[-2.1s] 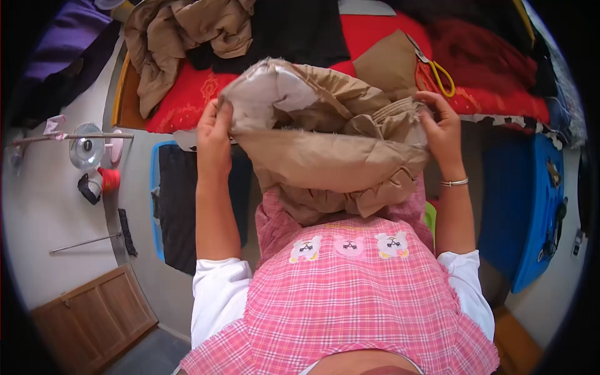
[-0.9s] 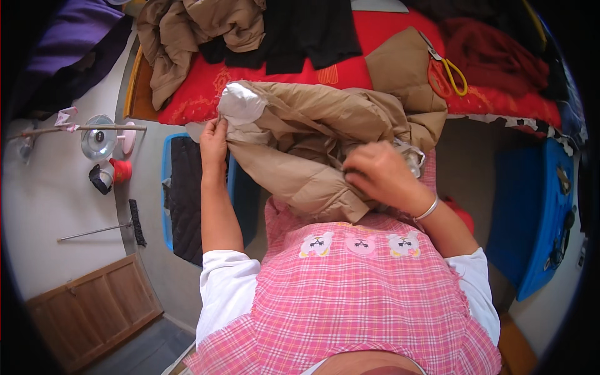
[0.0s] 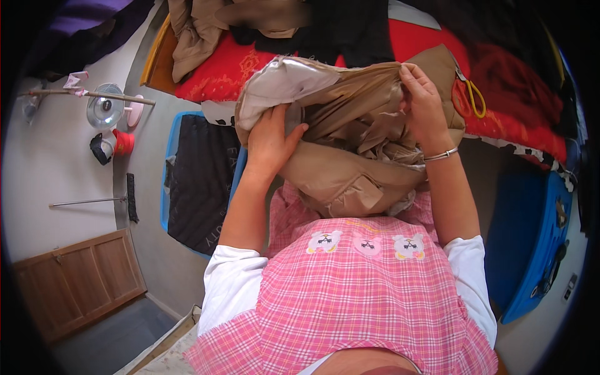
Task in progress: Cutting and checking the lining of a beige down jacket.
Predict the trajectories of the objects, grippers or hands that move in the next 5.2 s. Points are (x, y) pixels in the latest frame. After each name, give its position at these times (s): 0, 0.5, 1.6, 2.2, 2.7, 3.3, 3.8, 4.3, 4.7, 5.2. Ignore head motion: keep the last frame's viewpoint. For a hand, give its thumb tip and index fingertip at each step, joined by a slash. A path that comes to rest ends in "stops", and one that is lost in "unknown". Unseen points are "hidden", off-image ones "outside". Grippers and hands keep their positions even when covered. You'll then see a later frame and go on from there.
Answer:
beige down jacket with white lining: (342, 136) (342, 127) (337, 133) (336, 141) (351, 141) (355, 150) stops
left hand: (302, 125)/(287, 102) (303, 130)/(298, 99) (273, 82)/(265, 71) (305, 95)/(313, 90) (313, 93)/(323, 91) (324, 99)/(333, 96) (310, 90)/(318, 89) (321, 94)/(329, 97) (341, 102)/(339, 104) (333, 102)/(344, 109)
right hand: (403, 67)/(394, 70) (409, 73)/(402, 75) (340, 65)/(342, 39) (335, 65)/(333, 65) (366, 71)/(370, 62) (343, 113)/(350, 105) (354, 113)/(352, 113) (357, 114)/(364, 128) (364, 111)/(358, 120) (363, 112)/(364, 129)

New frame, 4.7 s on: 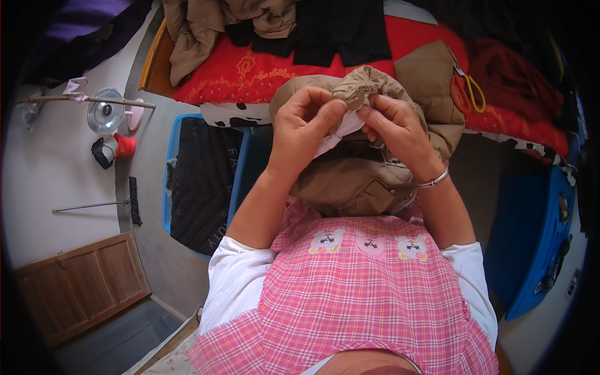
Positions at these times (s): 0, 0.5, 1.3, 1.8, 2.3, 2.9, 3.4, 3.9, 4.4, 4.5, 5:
beige down jacket with white lining: (352, 145) (354, 146) (357, 147) (383, 142) (375, 140) (361, 139) (358, 143) (358, 143) (356, 143) (355, 144) (356, 127)
scissors with orange and yellow handles: (464, 81) (464, 81) (464, 81) (463, 80) (459, 81) (405, 179) (401, 185) (399, 182) (394, 185) (394, 185) (403, 167)
left hand: (337, 100)/(336, 102) (330, 100)/(341, 107) (340, 102)/(351, 112) (338, 106)/(353, 111) (340, 104)/(352, 111) (343, 100)/(354, 110) (345, 106)/(355, 115) (349, 108)/(358, 118) (342, 105)/(355, 113) (343, 105)/(355, 114) (365, 124)/(376, 132)
right hand: (361, 109)/(355, 117) (360, 110)/(362, 127) (363, 110)/(370, 131) (470, 92)/(474, 89) (456, 97)/(467, 79) (413, 220)/(391, 173) (406, 211)/(387, 182) (413, 205)/(385, 179) (408, 208)/(382, 186) (408, 207)/(381, 185) (415, 190)/(379, 168)

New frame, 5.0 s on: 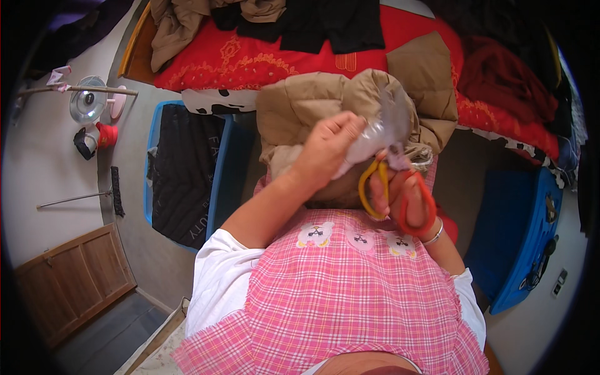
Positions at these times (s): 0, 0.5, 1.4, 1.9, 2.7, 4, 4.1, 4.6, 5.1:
beige down jacket with white lining: (345, 117) (342, 135) (341, 136) (343, 137) (346, 135) (364, 123) (365, 124) (364, 123) (359, 135)
scissors with orange and yellow handles: (396, 164) (381, 183) (377, 183) (382, 181) (385, 175) (412, 129) (412, 129) (411, 133) (399, 195)
left hand: (355, 115)/(367, 124) (327, 96)/(343, 99) (327, 94)/(342, 101) (329, 99)/(341, 106) (338, 107)/(347, 113) (361, 144)/(360, 148) (367, 147)/(364, 145) (371, 150)/(373, 151) (352, 125)/(357, 124)
right hand: (407, 188)/(369, 162) (396, 199)/(368, 185) (396, 196)/(365, 185) (404, 193)/(367, 180) (405, 187)/(368, 175) (382, 151)/(389, 117) (381, 151)/(389, 116) (382, 156)/(388, 121) (394, 223)/(383, 190)

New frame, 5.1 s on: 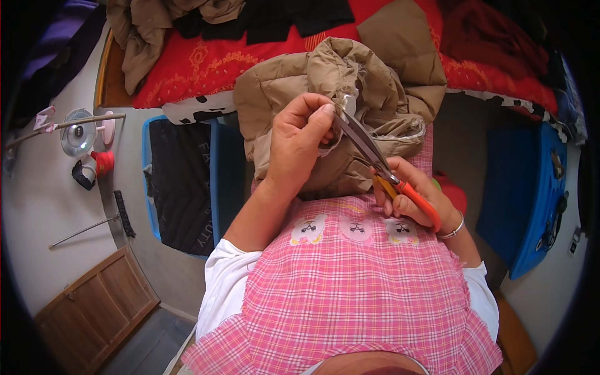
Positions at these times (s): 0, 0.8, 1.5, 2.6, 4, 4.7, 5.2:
scissors with orange and yellow handles: (388, 175) (390, 177) (384, 108) (377, 109) (374, 109) (375, 111) (382, 105)
left hand: (327, 108)/(333, 106) (330, 119)/(329, 112) (346, 131)/(344, 132) (344, 138)/(343, 135) (338, 139)/(338, 137) (346, 140)/(344, 140) (350, 141)/(346, 135)
right hand: (390, 205)/(374, 170) (392, 199)/(375, 174) (363, 138)/(372, 96) (360, 138)/(362, 95) (356, 141)/(358, 97) (359, 140)/(359, 98) (364, 135)/(365, 97)

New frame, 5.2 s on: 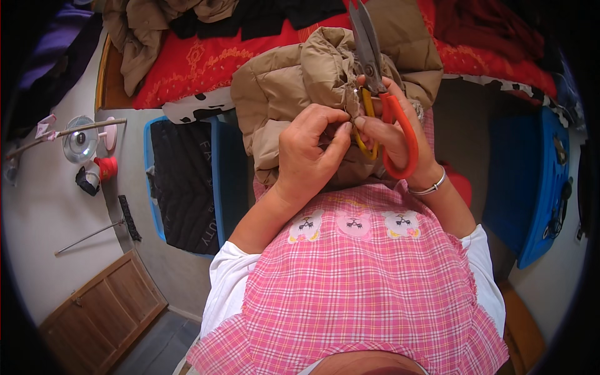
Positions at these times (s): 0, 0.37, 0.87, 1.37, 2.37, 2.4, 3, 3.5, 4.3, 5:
scissors with orange and yellow handles: (377, 88) (374, 92) (396, 162) (397, 166) (383, 155) (383, 155) (373, 154) (378, 151) (374, 141) (348, 146)
left hand: (347, 126)/(343, 121) (340, 124)/(341, 123) (335, 111)/(337, 109) (340, 114)/(337, 112) (339, 115)/(331, 99) (337, 113)/(330, 97) (332, 114)/(333, 104) (295, 91)/(302, 91) (296, 94)/(295, 88) (263, 81)/(288, 89)
right hand: (360, 118)/(359, 83) (358, 121)/(357, 85) (400, 189)/(384, 157) (401, 181)/(384, 168) (382, 171)/(367, 154) (381, 171)/(366, 153) (378, 167)/(356, 152) (376, 173)/(365, 144) (373, 166)/(356, 132) (345, 164)/(332, 144)

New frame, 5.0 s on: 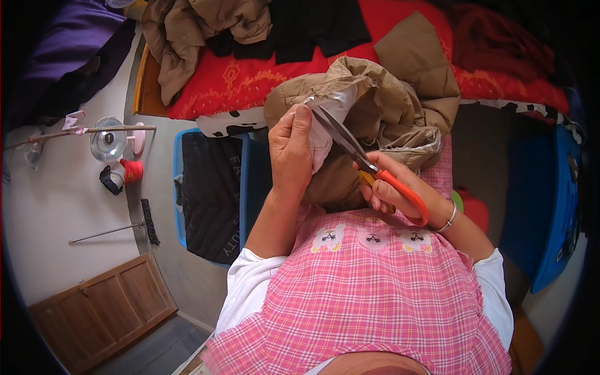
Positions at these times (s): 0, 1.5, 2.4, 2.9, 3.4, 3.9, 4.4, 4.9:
scissors with orange and yellow handles: (371, 169) (375, 175) (383, 169) (367, 180) stops
left hand: (299, 106)/(321, 114) (308, 108)/(327, 101) (311, 116)/(311, 98) (319, 122)/(323, 107) (337, 134)/(340, 127) (335, 133)/(339, 128) (336, 131)/(336, 128) (338, 135)/(340, 130)
right hand: (368, 185)/(357, 166) (387, 181)/(363, 183) (379, 193)/(376, 161) (383, 195)/(381, 176) (356, 139)/(356, 139) (354, 135)/(356, 135) (360, 134)/(364, 139) (352, 140)/(356, 140)

